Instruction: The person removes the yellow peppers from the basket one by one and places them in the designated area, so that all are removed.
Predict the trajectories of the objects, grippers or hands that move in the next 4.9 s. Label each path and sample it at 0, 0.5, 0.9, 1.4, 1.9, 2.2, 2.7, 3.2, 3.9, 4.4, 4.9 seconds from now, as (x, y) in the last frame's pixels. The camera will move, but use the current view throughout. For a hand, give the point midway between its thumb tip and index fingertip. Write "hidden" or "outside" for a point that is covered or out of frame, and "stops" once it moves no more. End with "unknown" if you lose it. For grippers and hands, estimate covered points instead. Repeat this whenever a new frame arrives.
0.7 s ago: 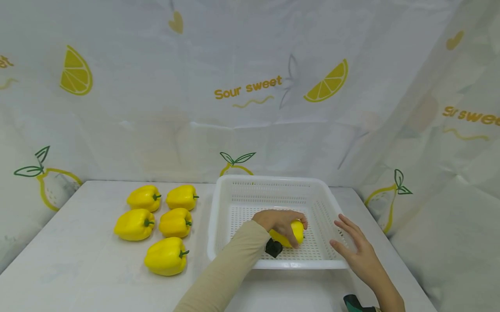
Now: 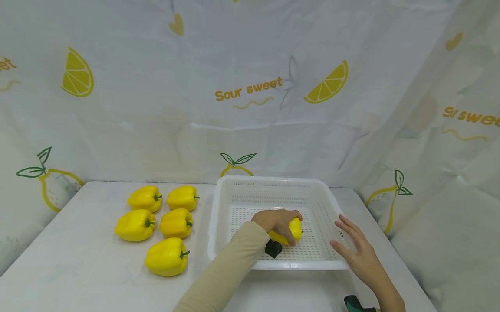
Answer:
yellow bell pepper: (286, 231) (294, 223) (295, 219) (295, 220) (287, 222) (280, 221) (268, 224) (251, 228) (206, 232) (163, 231) (131, 234)
left hand: (305, 236) (311, 230) (314, 223) (313, 222) (303, 223) (296, 223) (284, 226) (268, 231) (223, 234) (175, 230) (142, 235)

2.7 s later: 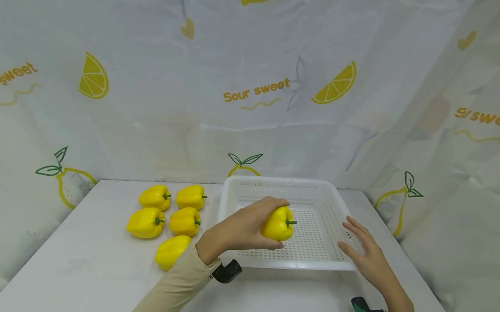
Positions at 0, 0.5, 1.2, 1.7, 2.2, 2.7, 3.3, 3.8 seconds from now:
yellow bell pepper: (275, 224) (258, 227) (214, 230) (172, 229) (141, 231) (132, 245) (136, 253) (137, 252)
left hand: (291, 226) (275, 230) (230, 233) (184, 228) (153, 232) (144, 246) (149, 254) (147, 255)

